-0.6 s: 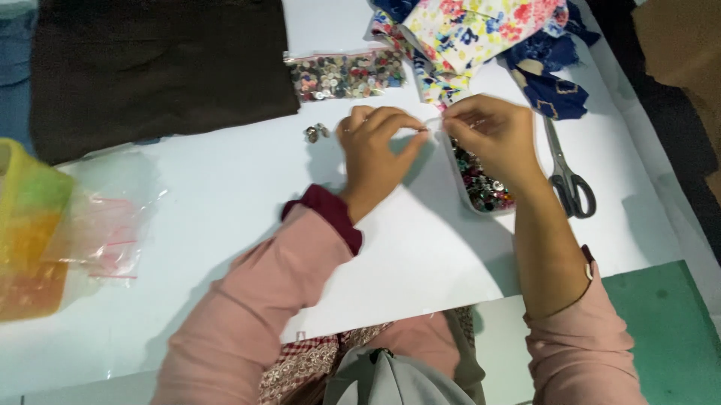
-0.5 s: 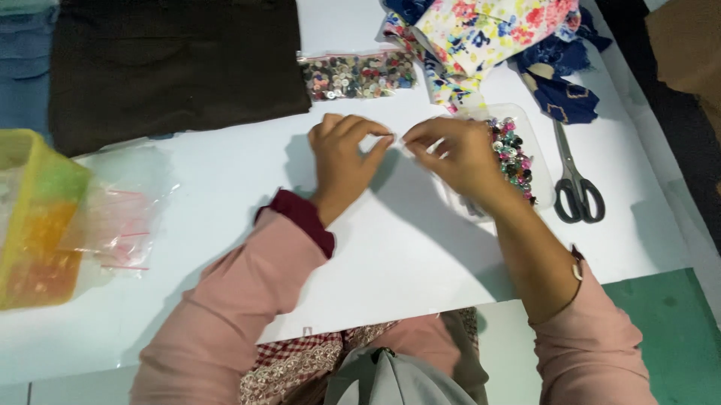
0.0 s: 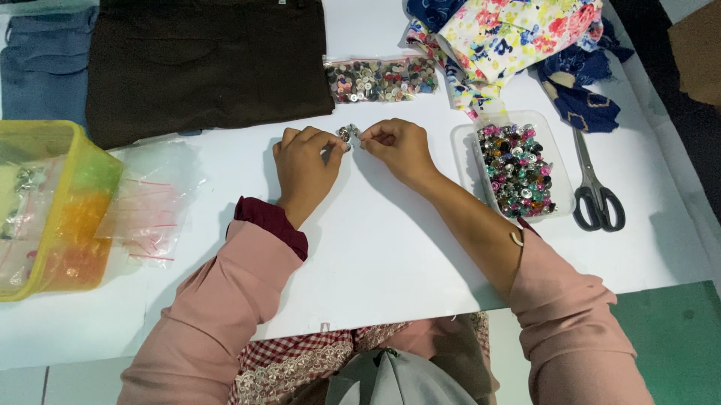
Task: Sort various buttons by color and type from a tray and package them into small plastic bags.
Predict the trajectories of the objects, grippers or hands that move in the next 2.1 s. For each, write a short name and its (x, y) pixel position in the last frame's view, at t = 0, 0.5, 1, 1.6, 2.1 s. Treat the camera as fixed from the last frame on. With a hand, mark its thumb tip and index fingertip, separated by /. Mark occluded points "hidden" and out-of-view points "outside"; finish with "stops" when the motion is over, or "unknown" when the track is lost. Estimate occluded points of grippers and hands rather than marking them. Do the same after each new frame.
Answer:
left hand: (341, 147)/(339, 150) (332, 133)/(325, 141) (411, 171)/(407, 169) (507, 182)/(504, 161) (501, 168)/(506, 159)
right hand: (366, 144)/(362, 139) (371, 145)/(363, 136) (518, 149)/(507, 140) (520, 174)/(514, 158) (526, 168)/(517, 150)

